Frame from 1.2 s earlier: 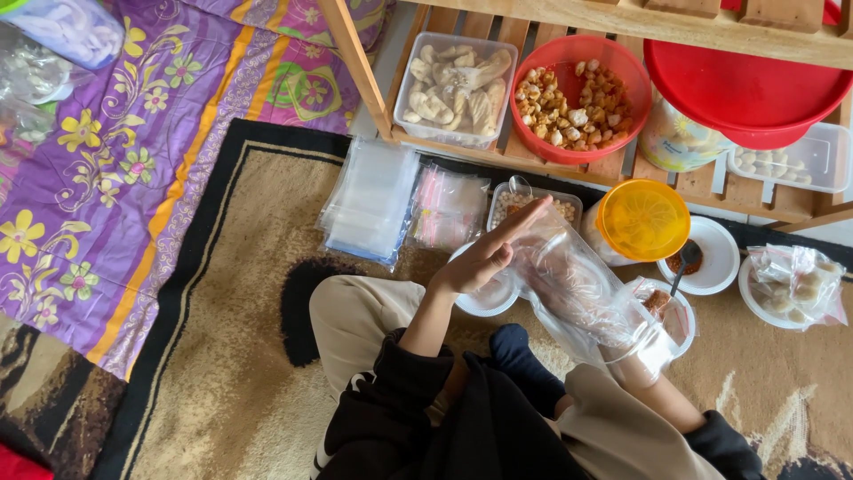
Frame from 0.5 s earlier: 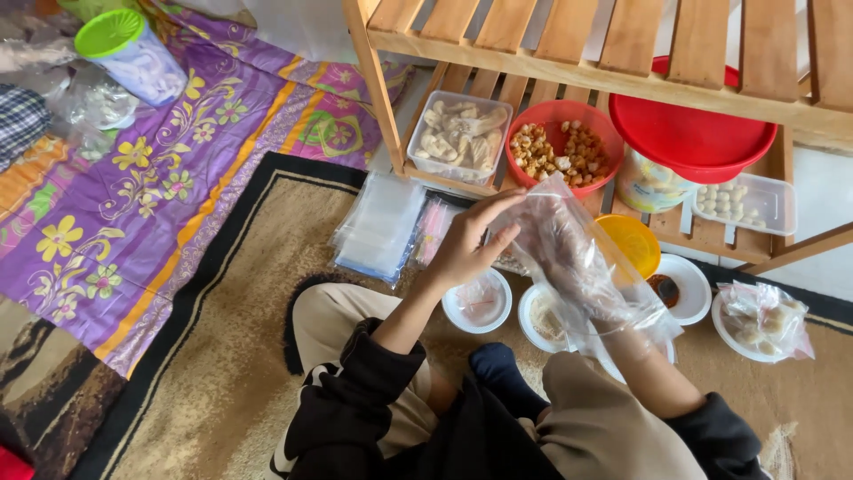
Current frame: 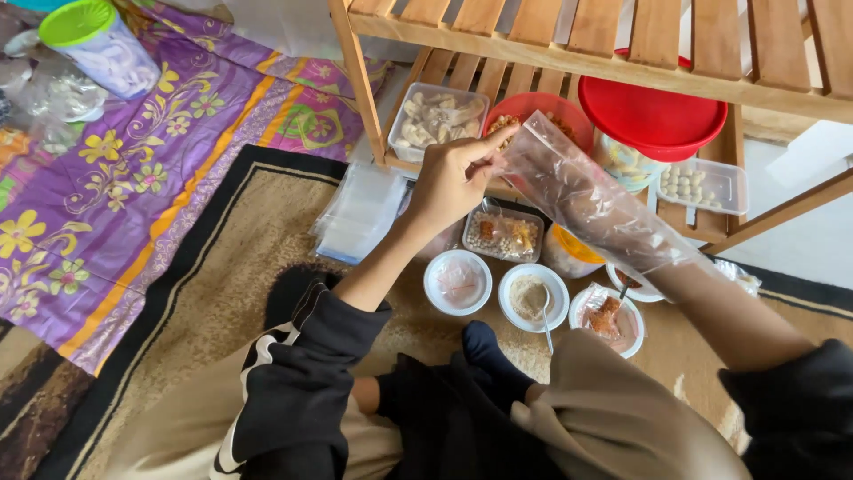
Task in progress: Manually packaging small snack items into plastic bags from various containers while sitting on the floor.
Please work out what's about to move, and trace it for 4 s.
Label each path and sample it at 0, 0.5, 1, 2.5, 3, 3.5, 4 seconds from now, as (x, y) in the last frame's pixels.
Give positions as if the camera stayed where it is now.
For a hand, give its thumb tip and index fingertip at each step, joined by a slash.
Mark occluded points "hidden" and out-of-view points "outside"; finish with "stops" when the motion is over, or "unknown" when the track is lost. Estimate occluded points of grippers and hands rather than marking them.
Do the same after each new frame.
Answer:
clear plastic bag: (597, 200) (555, 133) (513, 178) (476, 197) (481, 214) stops
left hand: (498, 167)/(513, 125) (475, 122)/(463, 125) (429, 118)/(446, 98) (409, 124)/(450, 122) (429, 146)/(461, 128) (440, 147)/(471, 148) (451, 169)/(467, 163)
right hand: (525, 150)/(469, 153) (513, 95)/(512, 84) (480, 106)/(469, 102) (464, 186)/(449, 181) (459, 197)/(445, 193) (500, 229)/(488, 223) (471, 184)/(463, 178)

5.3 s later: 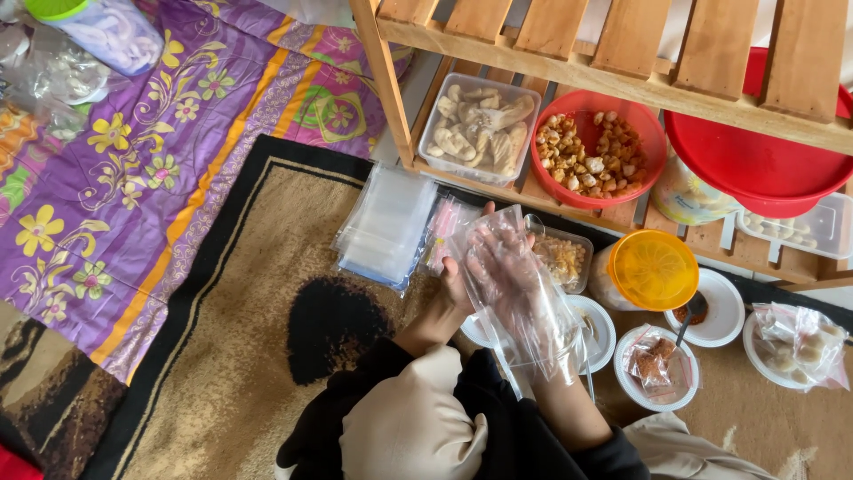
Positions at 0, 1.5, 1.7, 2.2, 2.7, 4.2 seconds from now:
clear plastic bag: (513, 291) (510, 286) (512, 286) (512, 293) (525, 284) (331, 191)
left hand: (446, 257)/(488, 206) (449, 263)/(501, 209) (459, 246)/(475, 190) (429, 222)/(441, 177) (456, 272)/(465, 188) (348, 216)/(338, 196)
right hand: (489, 257)/(496, 216) (521, 276)/(498, 238) (531, 284)/(499, 253) (541, 294)/(502, 273) (564, 301)/(538, 280) (510, 151)/(510, 143)

